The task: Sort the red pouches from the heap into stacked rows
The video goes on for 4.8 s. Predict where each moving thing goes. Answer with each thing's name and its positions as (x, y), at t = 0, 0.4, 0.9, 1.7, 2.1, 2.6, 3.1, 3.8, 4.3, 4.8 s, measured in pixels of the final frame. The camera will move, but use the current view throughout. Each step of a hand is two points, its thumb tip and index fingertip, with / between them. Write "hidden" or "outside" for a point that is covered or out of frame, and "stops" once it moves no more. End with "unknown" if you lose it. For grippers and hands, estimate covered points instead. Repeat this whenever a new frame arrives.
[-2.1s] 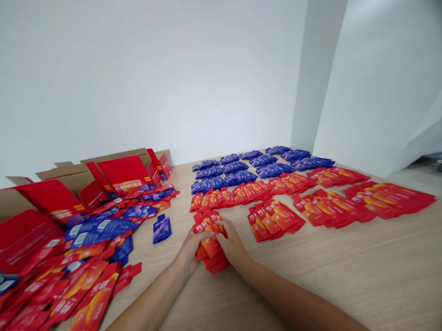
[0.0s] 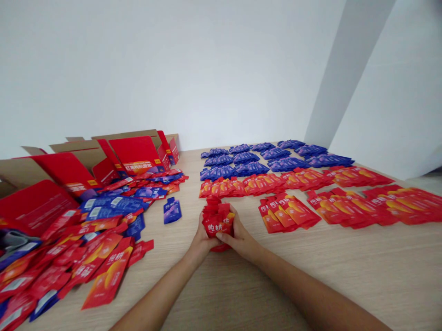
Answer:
bunch of red pouches: (218, 224) (219, 226) (225, 226) (221, 230) (221, 226) (218, 227) (202, 220) (218, 225) (226, 227) (221, 225)
left hand: (224, 237)/(215, 209) (225, 242)/(214, 205) (230, 240)/(217, 206) (216, 246)/(218, 212) (230, 244)/(219, 216) (225, 233)/(216, 212) (195, 218)/(202, 212) (216, 226)/(218, 218) (234, 235)/(224, 213) (223, 239)/(215, 217)
right hand: (216, 235)/(224, 200) (215, 237)/(222, 205) (217, 235)/(226, 208) (217, 239)/(220, 216) (214, 244)/(218, 212) (218, 217)/(218, 210) (224, 216)/(220, 209) (234, 218)/(226, 224) (242, 219)/(227, 208) (227, 235)/(225, 210)

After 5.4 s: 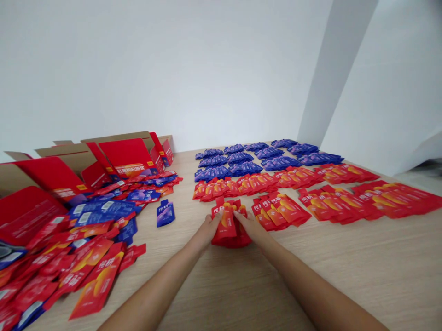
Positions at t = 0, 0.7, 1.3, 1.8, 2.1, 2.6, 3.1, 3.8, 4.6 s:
left hand: (225, 211)/(225, 214) (211, 211)/(210, 216) (220, 217)/(213, 217) (220, 215)/(213, 208) (219, 216)/(218, 206) (217, 215)/(214, 204) (215, 217)/(216, 208) (210, 221)/(213, 211) (200, 223)/(203, 215)
right hand: (233, 210)/(234, 212) (230, 215)/(230, 210) (228, 217)/(232, 201) unknown

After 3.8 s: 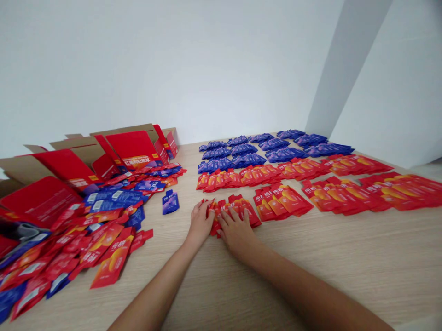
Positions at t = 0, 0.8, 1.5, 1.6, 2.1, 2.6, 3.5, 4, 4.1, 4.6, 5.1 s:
left hand: (212, 210)/(214, 201) (202, 212)/(205, 205) (216, 214)/(219, 204) (217, 215)/(219, 204) (225, 216)/(223, 202) (225, 219)/(224, 203) (207, 203)/(213, 198) (209, 198)/(214, 196) (211, 200)/(217, 198) (219, 238)/(219, 204) (218, 235)/(220, 205)
right hand: (218, 229)/(215, 217) (217, 229)/(214, 218) (231, 215)/(233, 202) (231, 216)/(233, 203) unknown

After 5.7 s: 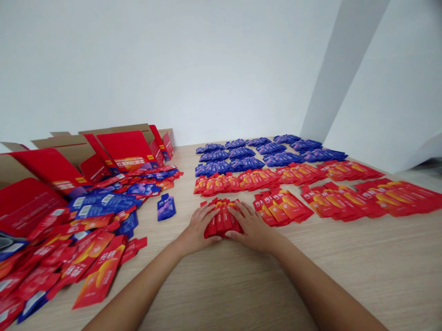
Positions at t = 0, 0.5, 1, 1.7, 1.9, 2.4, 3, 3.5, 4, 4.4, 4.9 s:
left hand: (220, 239)/(220, 210) (221, 237)/(221, 210) (212, 220)/(216, 206) (201, 205)/(205, 197) (205, 199)/(203, 186) (205, 196)/(206, 185) (202, 196)/(204, 185) (206, 194)/(206, 187) (230, 190)/(228, 177) (225, 193)/(229, 181) (225, 192)/(229, 183)
right hand: (227, 234)/(229, 209) (223, 232)/(231, 207) (226, 224)/(231, 206) (231, 215)/(234, 203) stops

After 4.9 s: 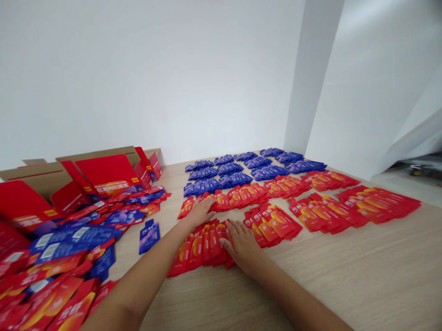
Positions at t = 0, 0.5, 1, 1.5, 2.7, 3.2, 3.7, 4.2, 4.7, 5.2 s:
red pouch with orange print: (73, 311) (73, 311) (73, 311) (73, 311) (73, 311) (73, 311) (73, 311) (103, 290) (184, 314) (192, 294)
left hand: (214, 213)/(218, 202) (217, 205)/(218, 197) (185, 218)/(187, 213) (186, 220)/(186, 211) (204, 259)/(204, 233) (182, 258)/(181, 235) (105, 313)/(93, 292) (124, 290)/(135, 261) (205, 267)/(207, 259) (205, 263)/(207, 294)
right hand: (222, 238)/(226, 224) (222, 238)/(226, 223) (223, 238)/(224, 225) (224, 237)/(225, 224) (214, 266)/(209, 230) (214, 256)/(206, 242) (208, 277)/(195, 271) (208, 281)/(195, 273) (210, 246)/(213, 254) (223, 234)/(218, 246)

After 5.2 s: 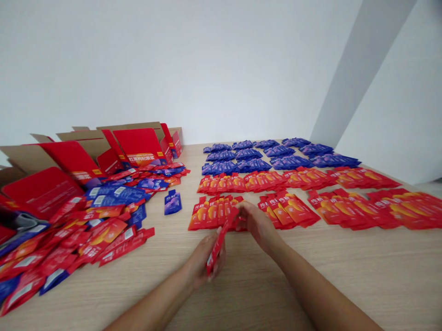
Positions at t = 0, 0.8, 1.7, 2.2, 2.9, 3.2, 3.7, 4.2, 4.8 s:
red pouch with orange print: (221, 241) (244, 259) (256, 290) (256, 290) (256, 290) (256, 290) (267, 299) (262, 294) (262, 294)
red pouch with orange print: (139, 239) (139, 239) (144, 230) (219, 251) (256, 273) (257, 278) (264, 277) (235, 269) (231, 261)
left hand: (223, 228)/(222, 252) (189, 208)/(190, 209) (151, 228)/(152, 235) (221, 218)/(216, 223) (223, 240)/(228, 233) (249, 310)/(240, 258) (265, 320)/(265, 268) (205, 256)/(223, 251) (147, 226)/(136, 219)
right hand: (242, 207)/(236, 217) (226, 222)/(236, 232) (225, 235)/(229, 241) (216, 236)/(216, 241) (241, 252)/(243, 263) (240, 253)/(245, 253) (236, 224)/(236, 229) (223, 244)/(214, 240) (229, 283)/(212, 253)

